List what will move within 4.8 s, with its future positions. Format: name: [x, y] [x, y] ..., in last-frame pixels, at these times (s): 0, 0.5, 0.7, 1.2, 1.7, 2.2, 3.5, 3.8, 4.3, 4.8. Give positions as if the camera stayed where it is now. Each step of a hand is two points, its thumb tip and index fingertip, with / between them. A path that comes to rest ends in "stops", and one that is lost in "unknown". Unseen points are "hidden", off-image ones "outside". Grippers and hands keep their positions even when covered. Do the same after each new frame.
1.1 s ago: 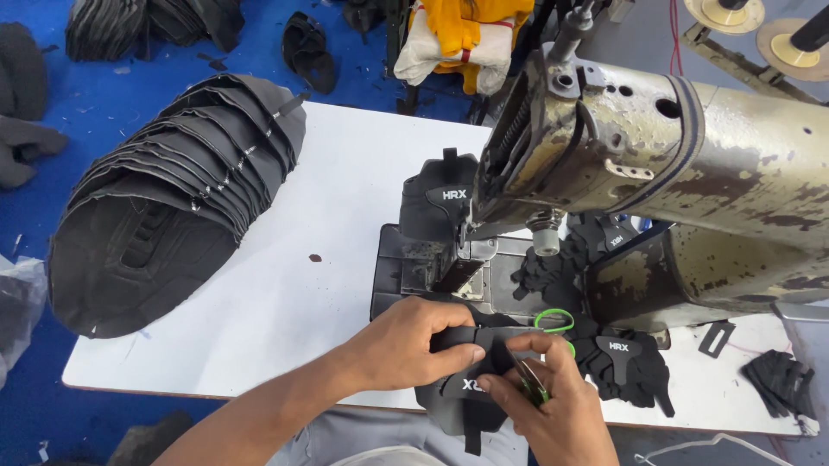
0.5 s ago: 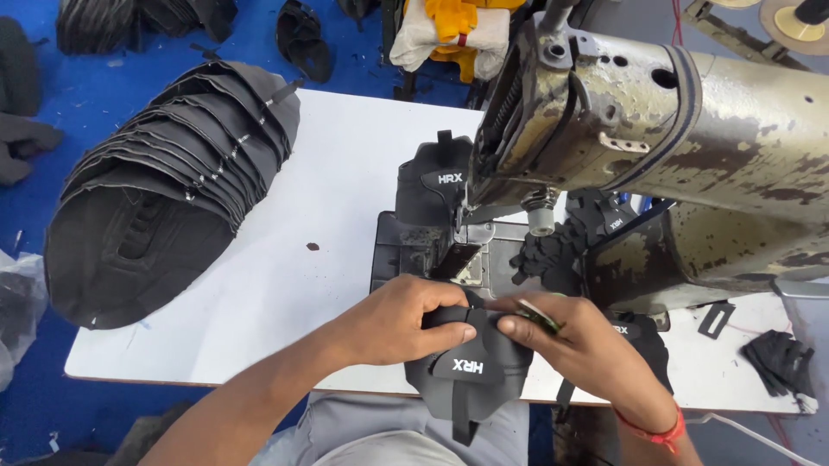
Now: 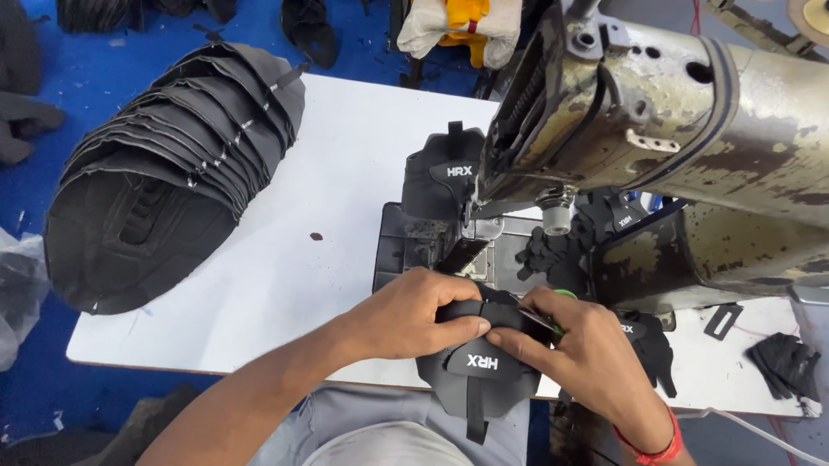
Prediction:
black HRX shoe upper: [481, 359] [479, 357] [479, 353] [477, 351] [466, 344] [462, 286] [464, 256] [461, 250] [466, 245] [460, 236]
small metal thread snips: [541, 320] [539, 320] [541, 315] [541, 317] [528, 310] [518, 252] hidden hidden hidden [523, 224]
left hand: [481, 330]/[476, 321] [479, 328]/[473, 322] [477, 324]/[471, 318] [476, 321]/[468, 316] [465, 312]/[456, 307] [456, 253]/[449, 263] [455, 224]/[453, 229] [450, 233]/[438, 232] [449, 230]/[444, 221] [448, 205]/[465, 191]
right hand: [493, 336]/[521, 314] [491, 338]/[522, 311] [490, 330]/[521, 319] [493, 325]/[523, 315] [484, 337]/[517, 292] [478, 278]/[508, 241] [482, 244]/[483, 223] [484, 234]/[484, 215] [486, 234]/[488, 218] [499, 240]/[486, 222]

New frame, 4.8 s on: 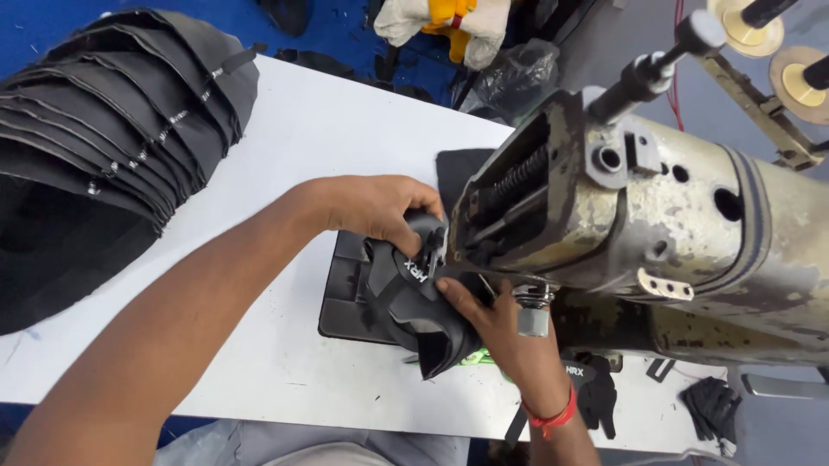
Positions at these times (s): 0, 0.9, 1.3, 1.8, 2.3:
small metal thread snips: [488, 286] [483, 297] [493, 301] [481, 302] hidden
left hand: [410, 258]/[431, 239] [426, 285]/[412, 224] [421, 287]/[415, 224] [420, 276]/[422, 217] [421, 266]/[403, 215]
right hand: [461, 300]/[449, 279] [443, 293]/[474, 267] [454, 293]/[477, 280] [457, 286]/[480, 281] [487, 267]/[470, 245]

